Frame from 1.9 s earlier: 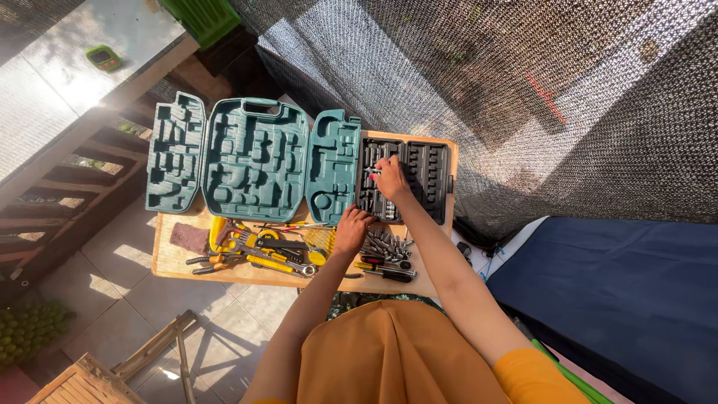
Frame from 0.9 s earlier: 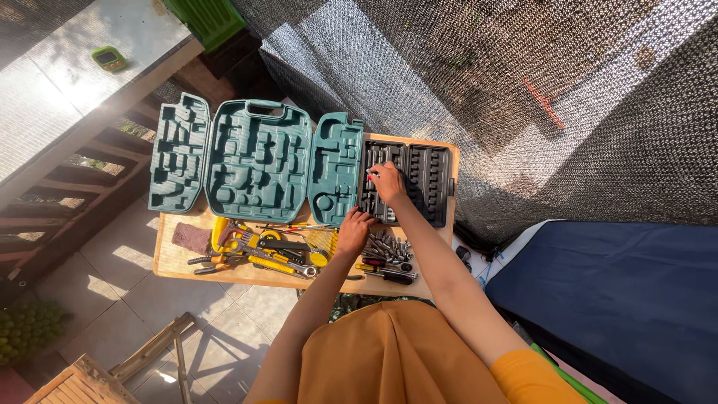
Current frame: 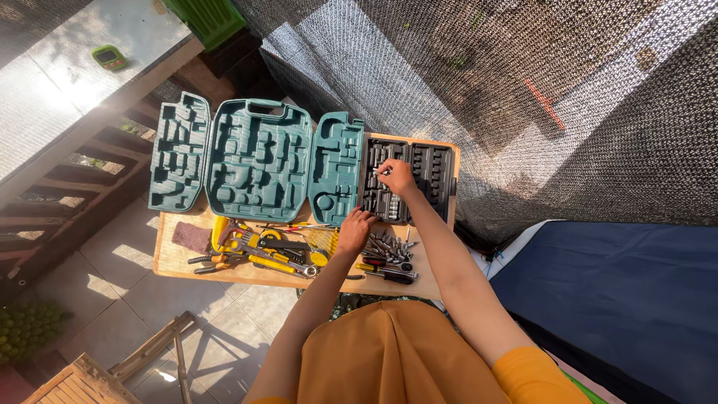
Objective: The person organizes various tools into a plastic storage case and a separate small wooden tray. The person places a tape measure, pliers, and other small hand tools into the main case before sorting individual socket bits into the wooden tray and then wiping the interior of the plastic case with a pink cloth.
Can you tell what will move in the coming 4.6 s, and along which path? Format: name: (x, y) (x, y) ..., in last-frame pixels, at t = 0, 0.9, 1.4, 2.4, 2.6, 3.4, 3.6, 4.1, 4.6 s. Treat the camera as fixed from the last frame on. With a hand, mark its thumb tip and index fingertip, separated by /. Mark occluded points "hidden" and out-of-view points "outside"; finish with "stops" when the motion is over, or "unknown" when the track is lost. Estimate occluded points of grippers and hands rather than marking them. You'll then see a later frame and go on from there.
silver socket extension bar: (384, 172) (384, 251) hidden hidden hidden hidden hidden hidden hidden
left hand: (366, 224)/(375, 218) (375, 212)/(375, 204) (375, 206)/(373, 203) (378, 203)/(372, 195) (385, 212)/(381, 209) (380, 231)/(378, 213) (377, 219)/(379, 211) (379, 216)/(377, 209) (376, 206)/(379, 202)
right hand: (378, 176)/(379, 171) (384, 259)/(384, 252) (396, 232)/(392, 224) (401, 182)/(400, 181) (404, 199)/(403, 199) (392, 216)/(391, 191) (392, 213)/(392, 194) (394, 214)/(392, 203) (390, 215)/(391, 204)

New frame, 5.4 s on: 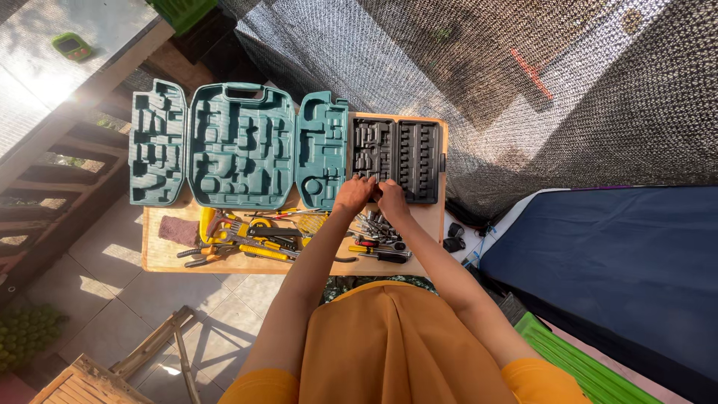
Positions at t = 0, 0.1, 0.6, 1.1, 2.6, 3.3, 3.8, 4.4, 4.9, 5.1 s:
pink cloth: (178, 230) (178, 230) (178, 230) (178, 230) (178, 230) (178, 230) (178, 230) (178, 230) (210, 222) (190, 230)
left hand: (366, 193)/(369, 184) (366, 192)/(368, 185) (366, 195)/(374, 184) (368, 192)/(375, 185) (367, 236)/(365, 230) (358, 248)/(367, 236) (362, 251)/(367, 238) (259, 215)/(244, 202) (240, 216)/(228, 216) (242, 225)/(234, 216)
right hand: (379, 196)/(378, 191) (377, 194)/(378, 190) (387, 215)/(390, 211) (391, 217)/(389, 211) (370, 198)/(371, 191) (375, 206)/(379, 200) (387, 231)/(383, 223) (372, 234)/(368, 228) (302, 233)/(299, 226) (256, 240)/(251, 227)

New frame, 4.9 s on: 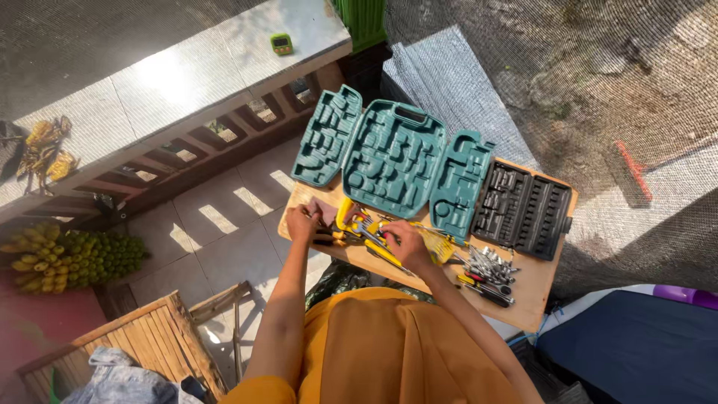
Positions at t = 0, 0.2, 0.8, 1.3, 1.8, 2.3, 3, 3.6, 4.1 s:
pink cloth: (321, 211) (309, 215) (284, 198) (238, 174) (187, 159) (201, 158) (170, 167) (185, 162) (213, 158)
left hand: (320, 211)/(309, 209) (324, 219)/(317, 210) (314, 200)/(312, 192) (271, 177)/(265, 173) (248, 176)/(249, 177) (247, 172)/(247, 176) (231, 169)/(232, 161) (248, 172)/(247, 159) (224, 170)/(209, 159)
right hand: (388, 235)/(385, 228) (349, 235)/(346, 222) (343, 192)/(337, 190) (314, 182)/(323, 174) (295, 179)/(296, 174) (281, 176)/(278, 177) (274, 174)/(275, 163) (282, 166)/(279, 165) (272, 161)/(276, 159)

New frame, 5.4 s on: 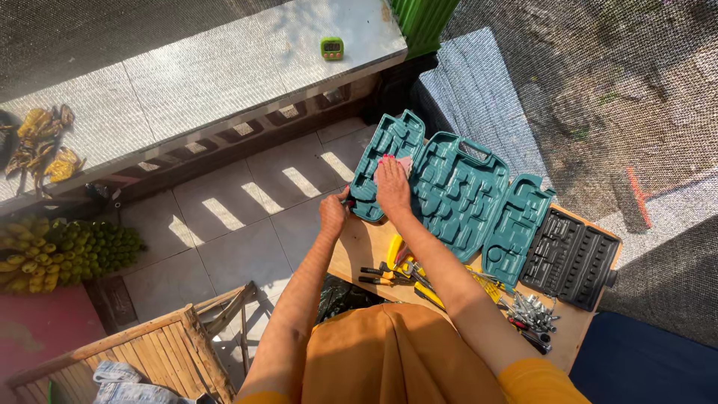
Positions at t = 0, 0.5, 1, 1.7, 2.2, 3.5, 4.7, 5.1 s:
pink cloth: (395, 166) (387, 154) (381, 170) (368, 204) (390, 206) (384, 169) (381, 139) (370, 158)
left hand: (348, 204)/(347, 190) (345, 205)/(346, 187) (348, 208)/(349, 189) (351, 206)/(355, 188) (346, 211)/(348, 184) (363, 207)/(354, 184) (366, 210)/(352, 184) (365, 213)/(353, 186)
right hand: (381, 180)/(382, 160) (380, 164)/(379, 147) (367, 186)/(372, 170) (356, 226)/(353, 207) (384, 224)/(384, 202) (371, 174)/(375, 157) (375, 152)/(378, 129) (369, 167)/(362, 159)

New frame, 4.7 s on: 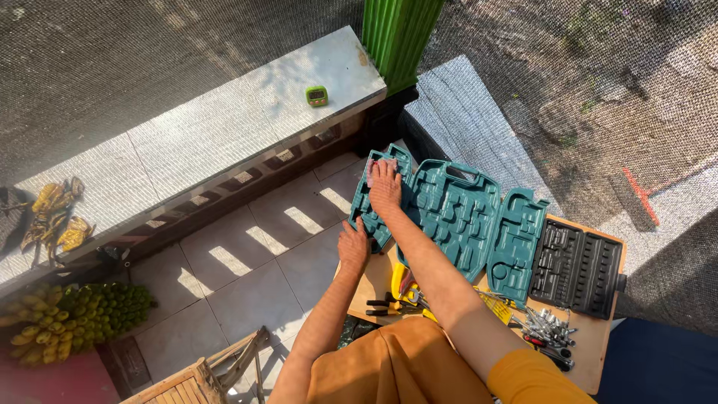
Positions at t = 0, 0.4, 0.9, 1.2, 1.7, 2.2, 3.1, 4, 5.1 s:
pink cloth: (380, 169) (372, 189) (371, 163) (360, 196) (357, 208) (371, 250) (373, 183) (387, 191) (397, 170)
left hand: (373, 240)/(357, 216) (373, 242)/(358, 217) (375, 242)/(356, 218) (367, 233)/(352, 212) (358, 252)/(344, 234) (352, 251)/(344, 232) (392, 237)/(365, 204) stops
right hand: (376, 183)/(376, 161) (371, 198)/(363, 191) (363, 185)/(369, 161) (357, 219)/(358, 196) (355, 231)/(354, 208) (376, 269)/(373, 252) (376, 196)/(365, 181) (392, 190)/(394, 180) (397, 177)/(392, 173)

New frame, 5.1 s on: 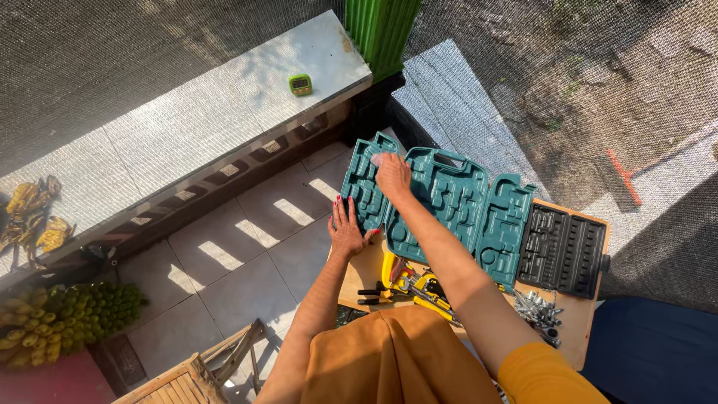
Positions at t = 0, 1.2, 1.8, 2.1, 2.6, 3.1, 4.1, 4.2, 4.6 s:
pink cloth: (380, 160) (383, 174) (392, 157) (394, 156) (393, 142) (409, 156) (402, 165) (405, 174) (387, 231)
right hand: (380, 168)/(376, 164) (381, 184)/(382, 172) (385, 166)/(385, 151) (384, 160)/(386, 146) (381, 150)/(380, 142) (404, 169)/(400, 152) (402, 181)/(398, 160) (396, 186)/(395, 168) (384, 245)/(381, 230)

